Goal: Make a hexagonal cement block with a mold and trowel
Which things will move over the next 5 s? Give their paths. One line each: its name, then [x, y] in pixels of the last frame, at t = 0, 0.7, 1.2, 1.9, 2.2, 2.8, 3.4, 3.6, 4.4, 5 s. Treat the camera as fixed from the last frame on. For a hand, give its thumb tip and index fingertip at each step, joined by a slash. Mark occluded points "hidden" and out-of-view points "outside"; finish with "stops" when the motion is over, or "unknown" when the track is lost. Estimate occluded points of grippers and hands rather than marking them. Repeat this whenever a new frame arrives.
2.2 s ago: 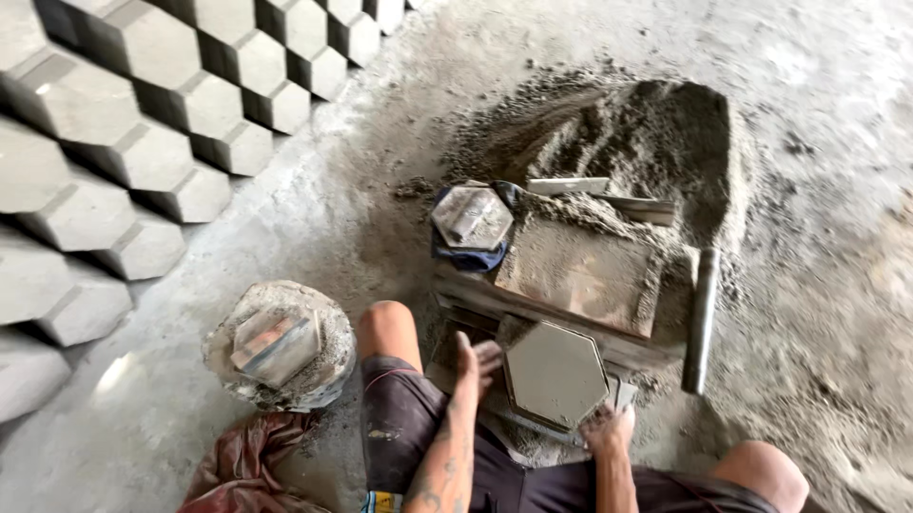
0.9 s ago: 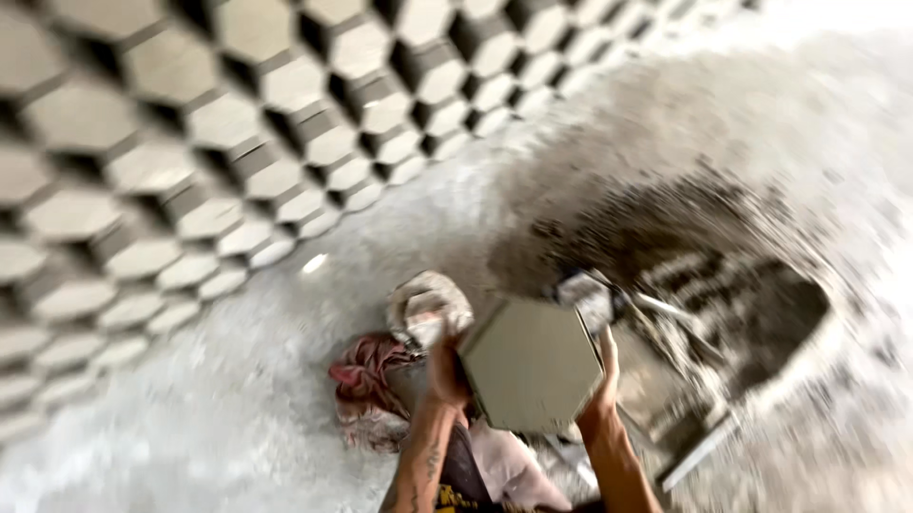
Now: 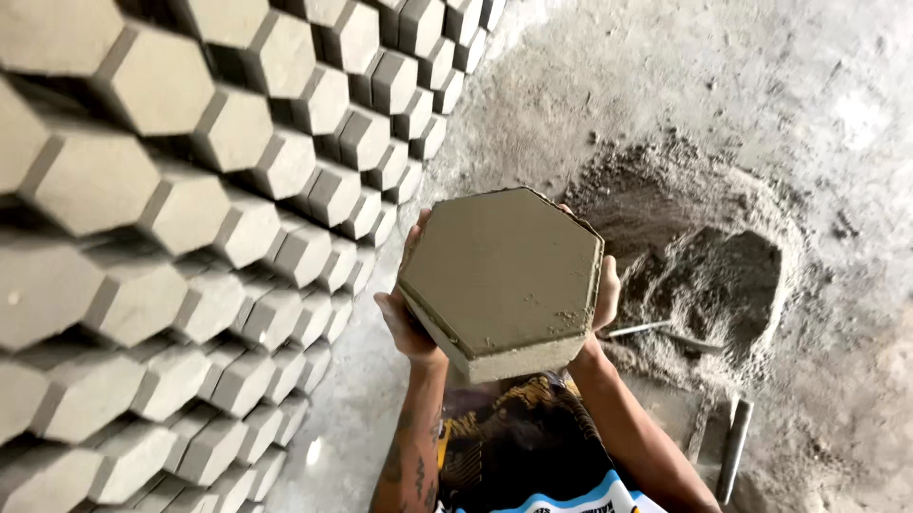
hexagonal cement block: [499, 281] outside outside outside outside outside outside outside outside outside
left hand: [390, 292]/[421, 218] outside outside outside outside [383, 3]/[400, 8] outside/[395, 2] outside/[393, 14] outside outside
right hand: [605, 246]/[566, 204] outside outside outside outside outside outside outside outside outside

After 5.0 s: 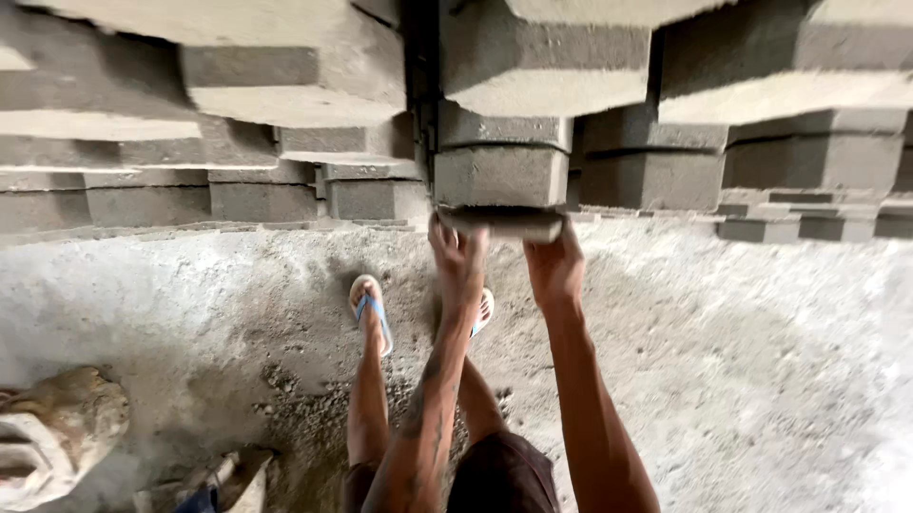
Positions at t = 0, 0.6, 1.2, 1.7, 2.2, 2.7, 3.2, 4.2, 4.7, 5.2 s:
flat hexagonal base plate: [499, 224] [246, 491] outside outside outside outside outside outside outside outside
left hand: [486, 222]/[433, 213] outside outside outside outside outside outside outside outside outside
right hand: [567, 225]/[553, 203] [240, 453]/[279, 418] outside outside outside outside outside outside outside outside

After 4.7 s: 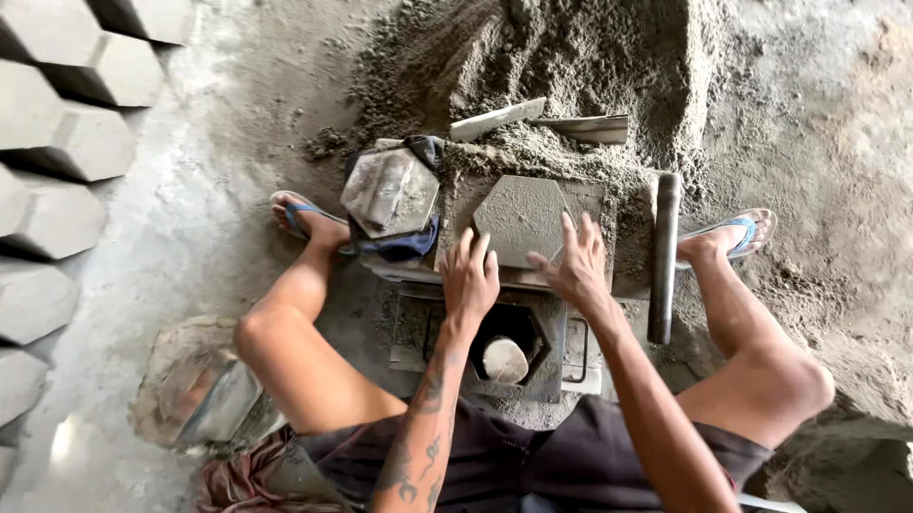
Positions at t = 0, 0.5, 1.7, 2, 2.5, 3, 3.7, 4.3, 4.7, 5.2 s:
flat hexagonal base plate: [522, 221] [493, 202] [534, 225] stops
square metal mold with hexagonal cavity: [499, 346] [499, 346] [499, 346] [504, 351] [516, 360] [536, 225] [539, 216] stops
left hand: [498, 255]/[490, 234] [490, 210]/[469, 198] [475, 248]/[472, 250] [429, 314]/[422, 322] [419, 293]/[420, 327] [440, 172]/[443, 210] [537, 164]/[520, 121] [513, 187]/[516, 151] [458, 200]/[447, 169] [520, 214]/[496, 173]
right hand: [530, 253]/[562, 219] [499, 267]/[521, 200] [536, 292]/[565, 255] [568, 346]/[582, 339] [628, 333]/[616, 359] [651, 206]/[635, 223] [559, 175]/[595, 140] [538, 199]/[527, 170] [555, 229]/[537, 199] [514, 214]/[552, 175]

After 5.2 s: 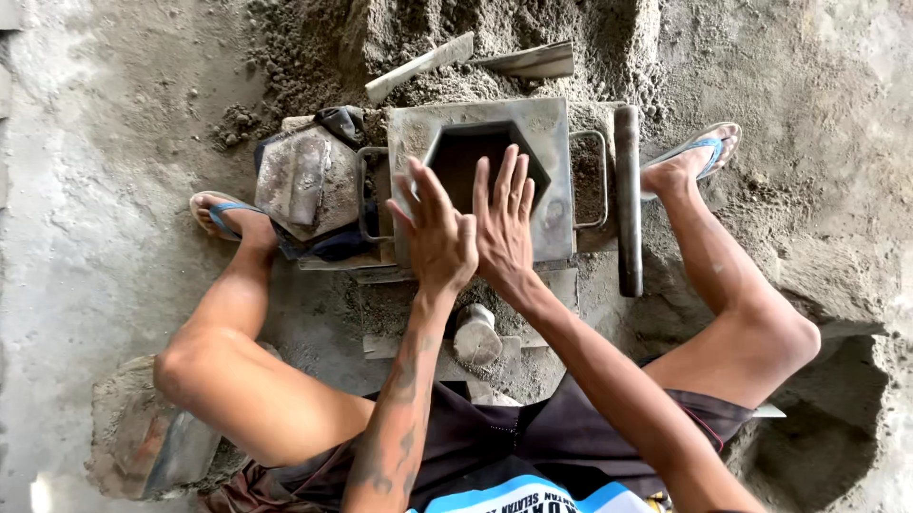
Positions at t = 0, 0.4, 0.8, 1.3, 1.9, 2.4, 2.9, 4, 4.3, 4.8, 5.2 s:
flat scraper trowel: [419, 67] [419, 67] [439, 62] outside outside outside [462, 59] [444, 136] [431, 114] [416, 145] [414, 116]
flat scraper trowel: [526, 61] [526, 61] [509, 69] outside outside outside [562, 19] [501, 159] [519, 244] [538, 146] [509, 234]
left hand: [458, 201]/[421, 154] [509, 99]/[499, 66] [436, 77]/[422, 77] outside/[368, 2] [442, 97]/[440, 102] [436, 44]/[417, 10] [448, 110]/[444, 60] [459, 167]/[444, 156] [433, 145]/[437, 121] [438, 180]/[426, 154] [419, 154]/[421, 129]
right hand: [455, 195]/[490, 144] [515, 103]/[514, 80] [528, 78]/[528, 67] outside [545, 148]/[549, 136] [566, 84]/[566, 41] [555, 107]/[573, 54] [528, 211]/[521, 193] [553, 217]/[554, 221] [535, 204]/[530, 185] [553, 211]/[554, 219]

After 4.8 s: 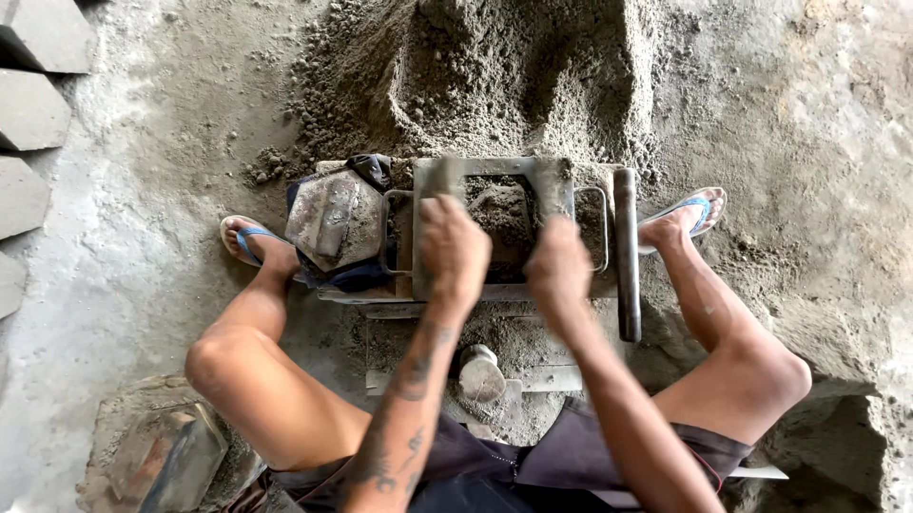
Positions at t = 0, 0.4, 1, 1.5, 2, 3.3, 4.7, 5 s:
flat scraper trowel: [445, 192] [446, 167] [400, 230] [406, 233] [422, 212] [461, 122] [446, 126] [446, 126]
flat scraper trowel: [552, 200] [522, 277] [589, 215] [591, 206] [515, 182] [525, 114] hidden [533, 120]
hexagonal press plate with reddish handle: [167, 459] [167, 459] [167, 459] [167, 459] [167, 459] hidden [157, 451] [182, 343]
left hand: [462, 224]/[451, 201] [448, 200]/[449, 179] [390, 210]/[391, 217] [397, 213]/[397, 222] [438, 249]/[423, 229] [461, 127]/[451, 115] [192, 443]/[169, 426] [238, 345]/[212, 327]
right hand: [548, 251]/[544, 234] [563, 258]/[564, 266] [595, 229]/[590, 233] [597, 217]/[595, 227] [565, 189]/[549, 193] [527, 103]/[537, 89] [186, 419]/[164, 416] [199, 356]/[192, 311]

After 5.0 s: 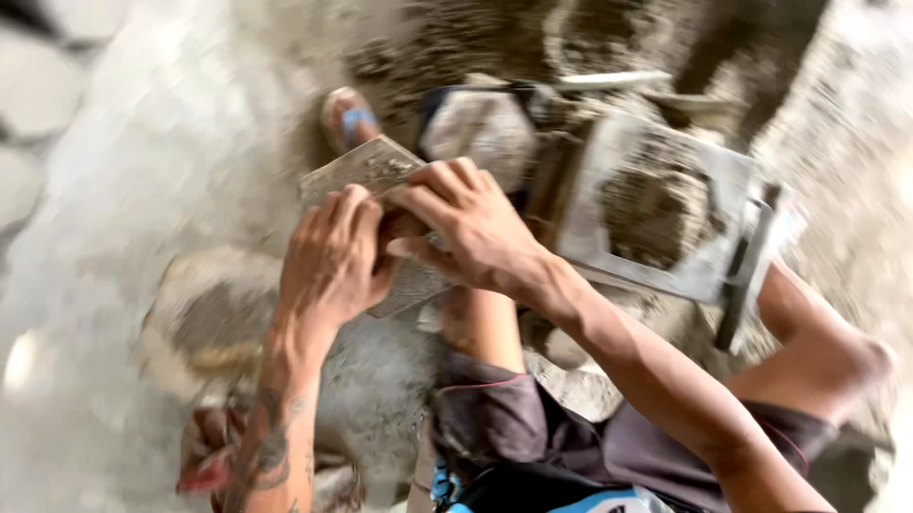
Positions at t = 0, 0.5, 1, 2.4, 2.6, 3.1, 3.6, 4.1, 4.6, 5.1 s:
hexagonal press plate with reddish handle: [385, 228] [700, 196] [691, 191] [702, 203] [670, 206] [660, 201] [675, 214] [692, 216] [678, 213] [363, 188]
dark metal pipe: [752, 268] [752, 268] [752, 268] outside [693, 215] [710, 212] [739, 258] [723, 270] [733, 274] hidden
left hand: [403, 246]/[384, 218] [696, 222]/[703, 185] [678, 207]/[681, 203] [643, 236]/[651, 126] [625, 235]/[642, 147] [614, 235]/[638, 156] [658, 251]/[668, 167] [673, 245]/[674, 167] [643, 221]/[652, 197] [367, 193]/[358, 165]
right hand: [394, 247]/[395, 195] [747, 166]/[725, 197] [707, 200]/[687, 223] outside/[842, 282] [706, 217]/[675, 258] [720, 220]/[684, 263] [751, 258]/[710, 301] [735, 279]/[696, 307] [683, 237]/[691, 202] [428, 185]/[396, 142]

